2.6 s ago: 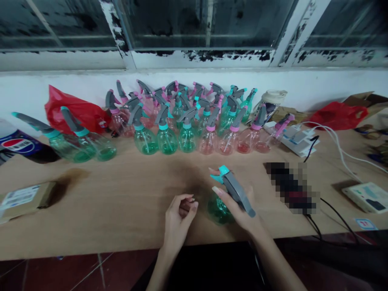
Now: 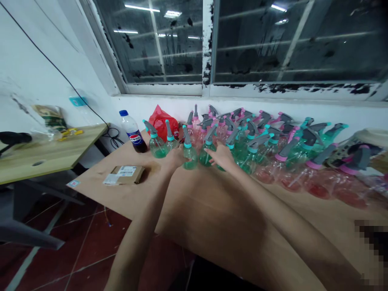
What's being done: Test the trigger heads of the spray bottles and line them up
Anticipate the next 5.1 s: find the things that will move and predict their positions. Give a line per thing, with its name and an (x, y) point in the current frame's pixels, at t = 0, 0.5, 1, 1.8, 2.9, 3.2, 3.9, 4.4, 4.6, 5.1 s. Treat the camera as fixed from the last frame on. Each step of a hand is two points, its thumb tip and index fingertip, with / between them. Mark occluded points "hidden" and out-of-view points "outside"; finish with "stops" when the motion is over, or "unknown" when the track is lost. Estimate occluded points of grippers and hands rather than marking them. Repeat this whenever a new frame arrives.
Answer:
green spray bottle with grey trigger head: (189, 154) hidden hidden (192, 144) stops
green spray bottle with grey trigger head: (207, 152) (209, 152) (206, 159) (240, 210) (300, 224) (285, 211) (291, 206) (289, 205) stops
right hand: (205, 148)/(212, 143) (205, 146)/(208, 143) (202, 154)/(205, 151) (246, 217)/(241, 206) (309, 206)/(306, 195) (295, 192)/(295, 189) (285, 189)/(278, 179) (284, 185)/(282, 185) (285, 185)/(284, 188) (283, 186)/(277, 179)

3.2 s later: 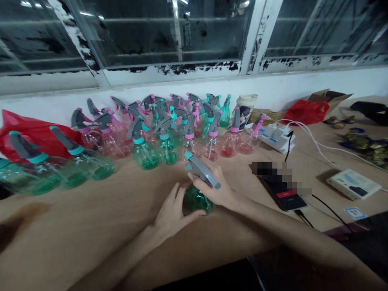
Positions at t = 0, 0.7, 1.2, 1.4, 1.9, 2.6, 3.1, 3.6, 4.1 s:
green spray bottle with grey trigger head: (199, 194) (194, 190) (192, 190) stops
left hand: (200, 209)/(190, 182) (170, 182)/(173, 184) (174, 188)/(174, 179) stops
right hand: (192, 176)/(190, 173) (185, 176)/(176, 170) (181, 174)/(181, 174) (181, 174)/(183, 176) (181, 175)/(175, 170) (180, 174)/(181, 174) (179, 175)/(175, 168) (180, 175)/(176, 170) (179, 177)/(176, 172)

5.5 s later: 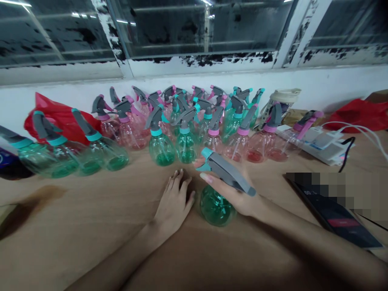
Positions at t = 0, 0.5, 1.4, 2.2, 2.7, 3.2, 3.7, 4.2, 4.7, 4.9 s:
green spray bottle with grey trigger head: (218, 199) (218, 198) (218, 201) (217, 198) (142, 190) (128, 167) (137, 155) (137, 153) (133, 151) (135, 148)
green spray bottle with grey trigger head: (161, 145) (161, 145) (161, 145) (161, 145) (161, 145) (161, 145) (159, 153) (159, 155) (170, 181) (181, 198)
left hand: (191, 191)/(192, 179) (191, 191)/(192, 179) (192, 192)/(196, 182) (227, 205)/(215, 179) (148, 195)/(134, 179) (130, 169)/(117, 150) (137, 156)/(126, 138) (137, 154)/(124, 132) (135, 157)/(116, 130) (141, 173)/(128, 149)
right hand: (203, 179)/(198, 168) (204, 178)/(198, 167) (200, 184)/(202, 165) (235, 217)/(222, 194) (163, 177)/(172, 157) (144, 144)/(163, 138) (149, 149)/(159, 149) (150, 155)/(158, 155) (162, 188)/(173, 183) (173, 209)/(182, 198)

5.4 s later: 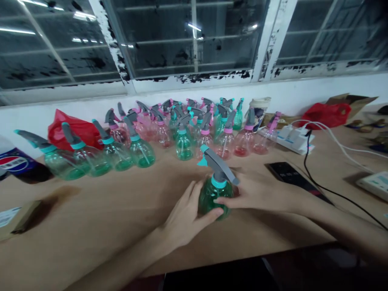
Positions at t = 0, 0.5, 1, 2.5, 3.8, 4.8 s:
green spray bottle with grey trigger head: (216, 194) (228, 189) (223, 181) (212, 176) stops
left hand: (218, 208)/(211, 180) (234, 203)/(223, 180) (201, 190)/(200, 174) (195, 194)/(193, 175) unknown
right hand: (219, 202)/(220, 194) (217, 182)/(225, 167) (214, 165)/(215, 163) (199, 161)/(198, 157) stops

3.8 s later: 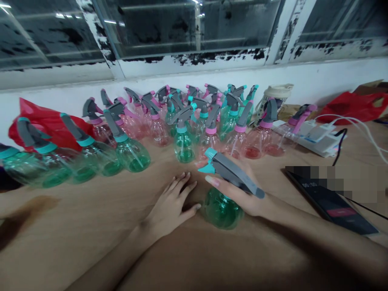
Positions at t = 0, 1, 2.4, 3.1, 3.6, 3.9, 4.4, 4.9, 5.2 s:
green spray bottle with grey trigger head: (224, 200) (224, 202) (224, 201) (227, 201) (227, 201) (227, 203) (176, 196) (158, 159) (158, 153)
right hand: (208, 182)/(203, 170) (208, 182)/(203, 174) (208, 181)/(203, 158) (211, 180)/(213, 170) (213, 206)/(214, 158) (234, 217)/(230, 184) (168, 201)/(179, 178) (145, 157)/(160, 149) (145, 150)/(160, 143)

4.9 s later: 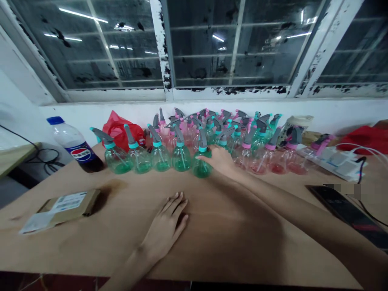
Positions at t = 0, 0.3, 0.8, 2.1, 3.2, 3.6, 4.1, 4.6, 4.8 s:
green spray bottle with grey trigger head: (202, 160) (201, 155) (202, 151) stops
green spray bottle with grey trigger head: (223, 147) (223, 147) (221, 152) (272, 203) (268, 181) (272, 182) (269, 185) stops
left hand: (186, 216)/(188, 202) (192, 216)/(193, 199) (204, 202)/(204, 189) (284, 230)/(262, 192) (252, 213)/(246, 180) (250, 212)/(248, 184) (250, 215)/(246, 184) stops
right hand: (198, 156)/(206, 152) (197, 151)/(204, 148) (222, 149)/(225, 146) (301, 212)/(275, 181) (266, 170)/(265, 163) (269, 173)/(267, 164) (265, 176)/(267, 168) (262, 170)/(260, 165) (261, 172)/(259, 167)

